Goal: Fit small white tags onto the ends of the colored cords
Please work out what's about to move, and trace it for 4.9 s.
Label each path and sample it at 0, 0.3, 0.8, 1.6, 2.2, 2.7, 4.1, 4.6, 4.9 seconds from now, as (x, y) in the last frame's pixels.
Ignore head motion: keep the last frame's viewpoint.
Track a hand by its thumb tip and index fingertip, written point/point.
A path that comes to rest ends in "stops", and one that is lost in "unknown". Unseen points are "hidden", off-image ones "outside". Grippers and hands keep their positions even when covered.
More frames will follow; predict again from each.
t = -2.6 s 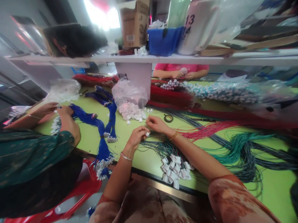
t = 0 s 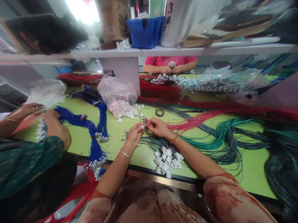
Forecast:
small white tag: hidden hidden hidden hidden (118, 119) (131, 127) (138, 134) (140, 129) (139, 129)
left hand: (143, 125)/(143, 125) (143, 125)/(143, 125) (147, 125)/(146, 127) (147, 134)/(147, 132) (121, 120)/(118, 117) (131, 126)/(130, 125) (140, 134)/(140, 133) (140, 127)/(139, 127) (138, 127)/(137, 127)

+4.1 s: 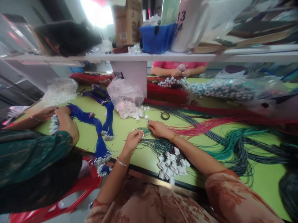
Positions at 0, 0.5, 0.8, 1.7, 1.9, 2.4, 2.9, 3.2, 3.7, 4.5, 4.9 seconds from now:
small white tag: (142, 136) (145, 131) (143, 130) (148, 133) (150, 132) (151, 132) (149, 130) (148, 129) (149, 129) (152, 129) hidden
left hand: (144, 135)/(145, 134) (144, 129)/(144, 129) (142, 128)/(142, 128) (148, 131)/(148, 131) (152, 130)/(152, 130) (153, 129)/(152, 129) (150, 128)/(150, 127) (149, 127)/(148, 126) (150, 127)/(149, 127) (154, 128)/(154, 129) (188, 171)/(187, 158)
right hand: (151, 128)/(151, 130) (143, 124)/(144, 126) (149, 129)/(151, 132) (151, 127)/(152, 130) (155, 124)/(156, 125) (156, 122)/(157, 123) (156, 120)/(156, 122) (153, 126)/(154, 128) (155, 131)/(155, 130) (155, 129)/(157, 131) (149, 144)/(151, 141)

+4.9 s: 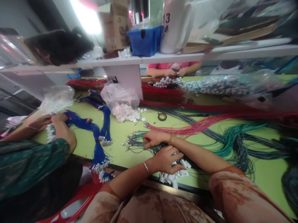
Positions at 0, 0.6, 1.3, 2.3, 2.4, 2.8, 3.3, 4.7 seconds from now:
small white tag: hidden hidden (123, 126) (131, 128) (133, 128) (138, 130) stops
left hand: (187, 174)/(185, 160) (136, 122)/(137, 121) (127, 126)/(127, 126) (129, 127)/(129, 126) (132, 127)/(132, 126) (138, 129)/(138, 128) stops
right hand: (147, 147)/(149, 144) (149, 144)/(151, 145) (151, 143)/(150, 144) (137, 130)/(139, 131) (140, 129)/(142, 131) (141, 130)/(145, 133) (142, 129)/(145, 132) (143, 132)/(144, 134)

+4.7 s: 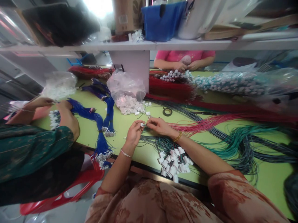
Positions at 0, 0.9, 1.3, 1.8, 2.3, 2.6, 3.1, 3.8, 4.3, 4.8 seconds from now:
small white tag: (142, 125) (148, 127) (149, 128) (152, 123) (150, 123) (151, 124) (152, 123) (186, 151) hidden hidden
left hand: (141, 123)/(141, 122) (149, 126)/(149, 125) (150, 127)/(151, 126) (153, 122)/(152, 121) (150, 121)/(149, 120) (151, 121)/(152, 121) (153, 122)/(153, 121) (187, 164)/(192, 160) (139, 115)/(140, 116) (119, 109)/(125, 115)
right hand: (148, 125)/(148, 127) (152, 123)/(153, 126) (157, 120)/(158, 122) (158, 117)/(158, 119) (156, 122)/(157, 126) (156, 124)/(157, 127) (155, 124)/(157, 127) (150, 136)/(152, 135) (147, 135)/(148, 136) (148, 133)/(149, 134)

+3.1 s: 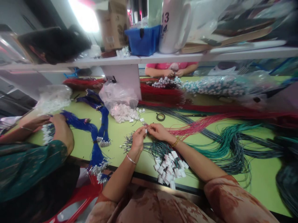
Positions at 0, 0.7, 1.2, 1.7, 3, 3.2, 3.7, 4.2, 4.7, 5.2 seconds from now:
small white tag: (146, 131) (179, 156) hidden hidden hidden hidden hidden hidden hidden hidden
small white tag: hidden hidden hidden (120, 127) (136, 128) (137, 130) (137, 129) (138, 130) (138, 132) (135, 134)
left hand: (147, 130)/(147, 129) (181, 170)/(186, 165) (134, 123)/(135, 124) (113, 119)/(120, 124) (135, 127)/(136, 126) (137, 128)/(138, 127) (136, 128)/(137, 125) (139, 130)/(139, 126) (139, 131)/(140, 128) (135, 132)/(137, 129)
right hand: (149, 131)/(151, 134) (144, 144)/(147, 143) (142, 143)/(144, 144) (143, 141)/(144, 141) (141, 131)/(142, 132) (141, 131)/(142, 133) (142, 130)/(143, 131) stops

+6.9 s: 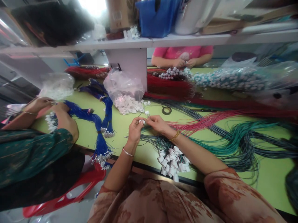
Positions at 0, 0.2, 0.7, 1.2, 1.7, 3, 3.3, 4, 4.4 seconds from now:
small white tag: (142, 121) (143, 122) (148, 126) (147, 125) (145, 123) (176, 146) hidden hidden hidden
small white tag: hidden hidden hidden hidden hidden hidden hidden (130, 107) (134, 119)
left hand: (144, 121)/(143, 120) (144, 121)/(143, 120) (150, 125)/(150, 123) (148, 124)/(149, 123) (144, 121)/(145, 120) (174, 152)/(178, 147) (161, 132)/(162, 128) (133, 108)/(132, 105) (134, 120)/(133, 118)
right hand: (145, 121)/(149, 125) (145, 122)/(147, 125) (157, 120)/(158, 121) (158, 117)/(159, 118) (151, 122)/(152, 124) (150, 128)/(153, 130) (143, 138)/(143, 138) (143, 132)/(143, 133) (141, 125)/(142, 126)

